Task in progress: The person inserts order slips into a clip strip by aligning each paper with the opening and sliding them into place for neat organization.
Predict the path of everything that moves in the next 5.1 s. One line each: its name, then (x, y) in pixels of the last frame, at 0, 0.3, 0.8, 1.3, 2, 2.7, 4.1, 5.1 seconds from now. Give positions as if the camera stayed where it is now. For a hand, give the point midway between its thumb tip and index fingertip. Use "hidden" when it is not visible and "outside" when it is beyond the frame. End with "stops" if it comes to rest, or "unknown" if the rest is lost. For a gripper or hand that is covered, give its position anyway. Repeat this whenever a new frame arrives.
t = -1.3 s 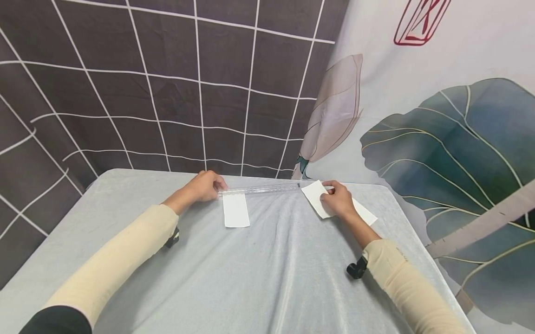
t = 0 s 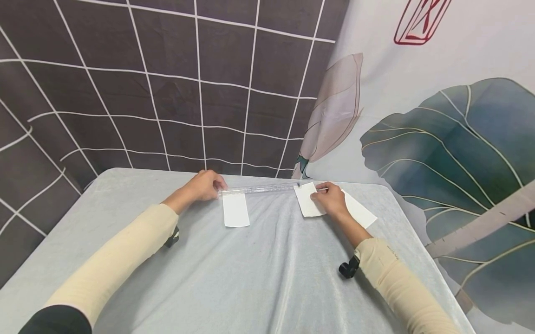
white paper order slip: (309, 199) (307, 200) (304, 201) (301, 201) (296, 202) (291, 202) (282, 201) (277, 202)
right hand: (320, 191) (318, 192) (316, 193) (311, 194) (306, 194) (301, 195) (292, 195) (287, 196)

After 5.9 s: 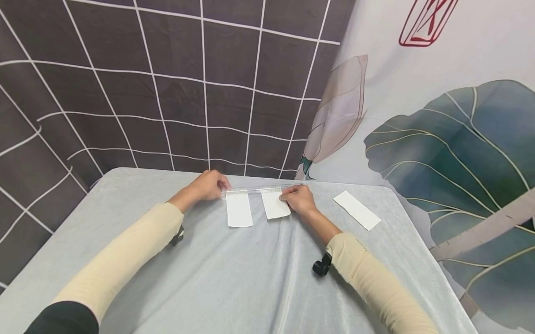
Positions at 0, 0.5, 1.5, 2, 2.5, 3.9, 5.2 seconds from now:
white paper order slip: (357, 210) (357, 210) (357, 210) (357, 210) hidden (307, 201) (292, 205)
right hand: (286, 196) (282, 196) (278, 197) (291, 193) (341, 191) (315, 193) (300, 188)

